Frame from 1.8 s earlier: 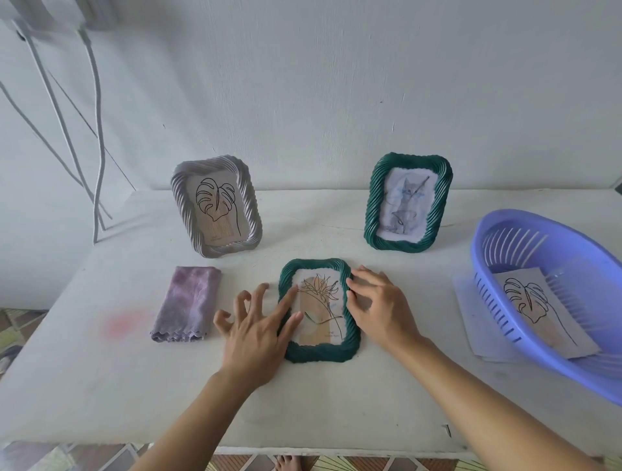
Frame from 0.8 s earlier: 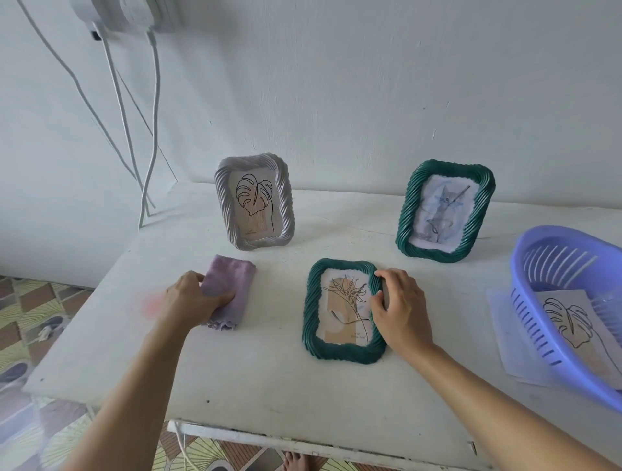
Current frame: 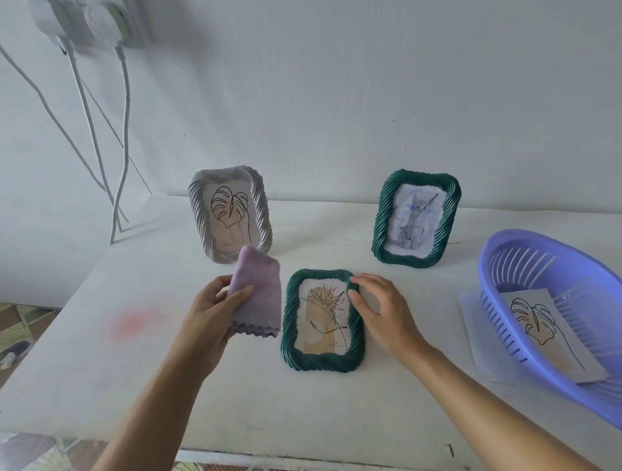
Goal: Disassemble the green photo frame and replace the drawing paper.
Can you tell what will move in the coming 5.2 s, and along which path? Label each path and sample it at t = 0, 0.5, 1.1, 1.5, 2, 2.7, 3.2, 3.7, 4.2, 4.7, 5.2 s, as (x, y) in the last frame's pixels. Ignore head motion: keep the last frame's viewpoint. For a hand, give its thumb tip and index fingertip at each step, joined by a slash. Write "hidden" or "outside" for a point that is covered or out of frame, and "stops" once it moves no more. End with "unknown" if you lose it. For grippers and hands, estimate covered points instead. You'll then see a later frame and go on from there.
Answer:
purple cloth: (256, 291) (331, 290) (384, 278) (344, 277) (317, 303) (312, 285) (306, 303) (332, 315) (304, 283) (324, 342) (318, 283)
left hand: (251, 288)/(253, 284) (316, 291)/(308, 277) (295, 323)/(294, 287) (296, 335)/(295, 290) (295, 337)/(295, 295) (295, 336)/(295, 291) (297, 342)/(295, 291) stops
right hand: (349, 292)/(350, 276) (334, 288)/(328, 280) (383, 282)/(384, 276) (357, 275)/(356, 250) (330, 298)/(320, 283) (318, 305)/(312, 285) (316, 321)/(306, 315) (344, 326)/(336, 325) (315, 297)/(308, 291) (343, 345)/(329, 348) (325, 293)/(319, 294)

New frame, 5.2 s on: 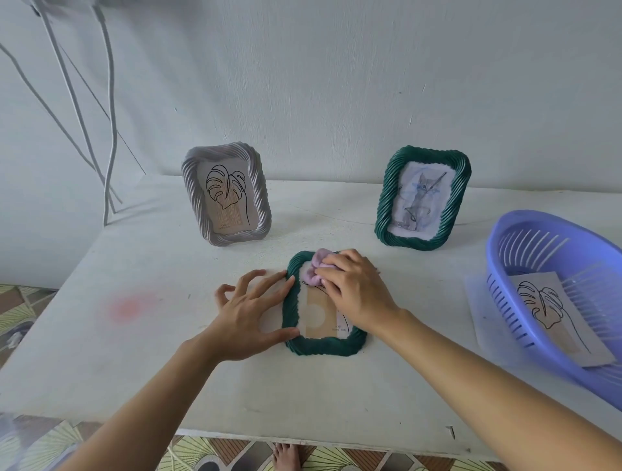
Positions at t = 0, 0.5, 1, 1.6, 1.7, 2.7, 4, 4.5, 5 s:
purple cloth: (319, 267) (331, 323) (323, 261) (335, 318) (342, 304) (323, 312) (229, 276) (204, 288) (205, 290)
left hand: (298, 327)/(294, 275) (297, 329)/(293, 275) (297, 328)/(293, 275) (297, 329)/(293, 274) (298, 328)/(293, 274) (299, 329)/(293, 274) (215, 268)/(220, 249) (195, 297)/(203, 277) (202, 295)/(206, 270)
right hand: (325, 277)/(320, 277) (341, 329)/(336, 333) (326, 270)/(321, 272) (343, 322)/(340, 329) (351, 309)/(348, 318) (328, 317)/(322, 320) (340, 285)/(339, 264) (344, 284)/(343, 270) (349, 284)/(346, 266)

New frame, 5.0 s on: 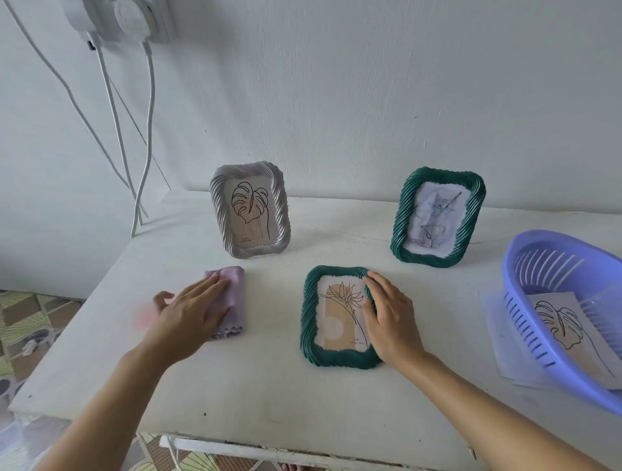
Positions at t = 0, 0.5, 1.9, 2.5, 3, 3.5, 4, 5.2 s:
green photo frame: (341, 317) (343, 316) (364, 288) (347, 227) (346, 201) (342, 194) (341, 207) (342, 209)
left hand: (225, 305)/(228, 281) (317, 290)/(308, 294) (322, 263)/(336, 252) (307, 218)/(320, 188) (311, 197)/(326, 172) (311, 193)/(323, 168) (311, 206)/(322, 181) (405, 197)/(413, 172)
right hand: (367, 299)/(363, 280) (367, 304)/(380, 289) (405, 260)/(388, 257) (382, 203)/(382, 175) (376, 196)/(371, 165) (371, 190)/(367, 164) (367, 209)/(363, 179) (480, 198)/(485, 183)

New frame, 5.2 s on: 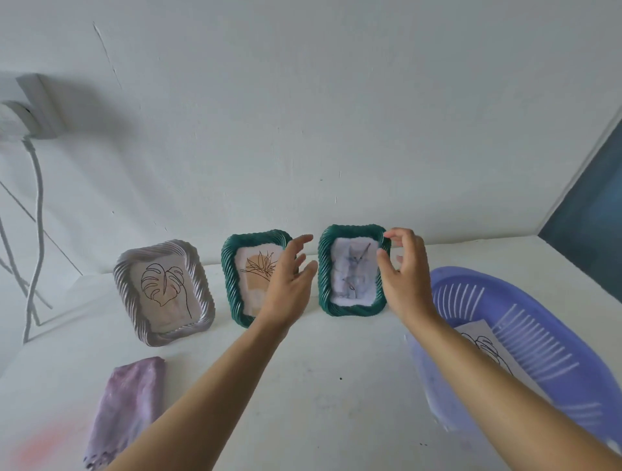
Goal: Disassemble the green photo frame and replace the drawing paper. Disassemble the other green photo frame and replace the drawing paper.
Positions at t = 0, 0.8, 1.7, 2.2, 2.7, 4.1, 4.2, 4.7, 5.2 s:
green photo frame: (354, 270) (354, 275) (298, 368) (314, 383) (267, 391) (273, 398) stops
cat drawing paper: (354, 271) (354, 276) (297, 363) (308, 380) hidden hidden hidden hidden hidden
left hand: (314, 261)/(317, 236) (317, 273)/(334, 257) (248, 361)/(258, 334) (278, 386)/(287, 366) (261, 372)/(260, 334) (241, 368)/(240, 354) (239, 368)/(240, 354) (239, 371)/(244, 354) (240, 370)/(243, 348)
right hand: (382, 251)/(383, 237) (389, 249)/(380, 249) (324, 321)/(317, 318) (309, 330)/(312, 324) (264, 330)/(260, 321) (295, 358)/(294, 344) stops

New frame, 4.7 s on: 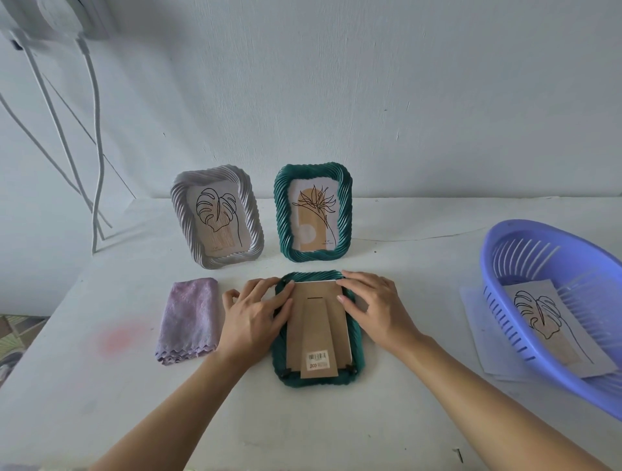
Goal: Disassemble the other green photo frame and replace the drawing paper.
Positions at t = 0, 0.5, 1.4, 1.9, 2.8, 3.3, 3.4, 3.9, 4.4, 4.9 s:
green photo frame: (318, 329) (319, 330) (324, 341) (328, 346) stops
left hand: (288, 299)/(291, 284) (288, 299)/(290, 279) (293, 362)/(293, 320) (292, 363)/(294, 323) (283, 355)/(292, 324) (290, 354)/(293, 325) (290, 355)/(293, 326) (289, 356)/(291, 326) (292, 345)/(293, 321) (297, 326)/(293, 304)
right hand: (341, 297)/(339, 281) (343, 294)/(338, 280) (346, 352)/(341, 319) (344, 356)/(343, 324) (347, 351)/(342, 323) (346, 362)/(342, 327) (347, 360)/(342, 327) (365, 352)/(342, 324) (352, 332)/(340, 323) (298, 332)/(320, 312)

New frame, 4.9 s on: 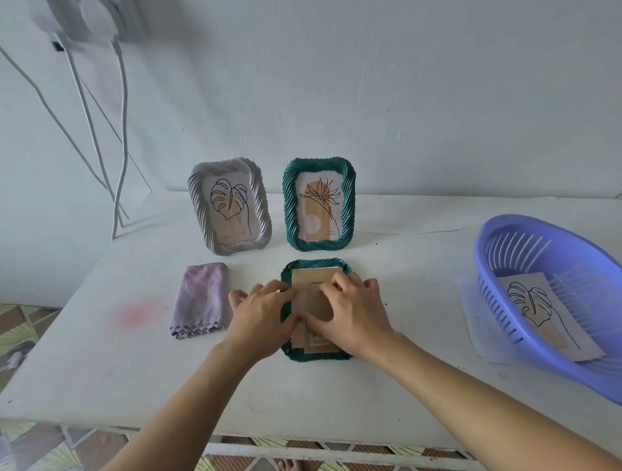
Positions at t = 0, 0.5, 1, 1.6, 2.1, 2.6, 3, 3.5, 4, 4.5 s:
cat drawing paper: hidden hidden hidden (356, 274) (337, 304) (337, 304) (337, 304) (337, 304) (338, 303) (341, 311)
brown frame backing board: (316, 308) (334, 306) (339, 304) (338, 281) (251, 283) (265, 310) stops
left hand: (301, 306)/(298, 288) (324, 304)/(311, 293) (362, 311)/(335, 290) (341, 281)/(330, 257) (251, 283)/(247, 259) (277, 305)/(266, 297) (274, 298)/(267, 299) (328, 295)/(317, 259) (325, 294)/(315, 257) (322, 292)/(313, 264)
right hand: (302, 310)/(323, 295) (343, 296)/(343, 285) (371, 300)/(360, 283) (370, 297)/(363, 277) (354, 295)/(352, 278) (353, 301)/(352, 287) (351, 301)/(352, 286) (347, 298)/(351, 262) (345, 302)/(347, 261) (359, 288)/(350, 268)

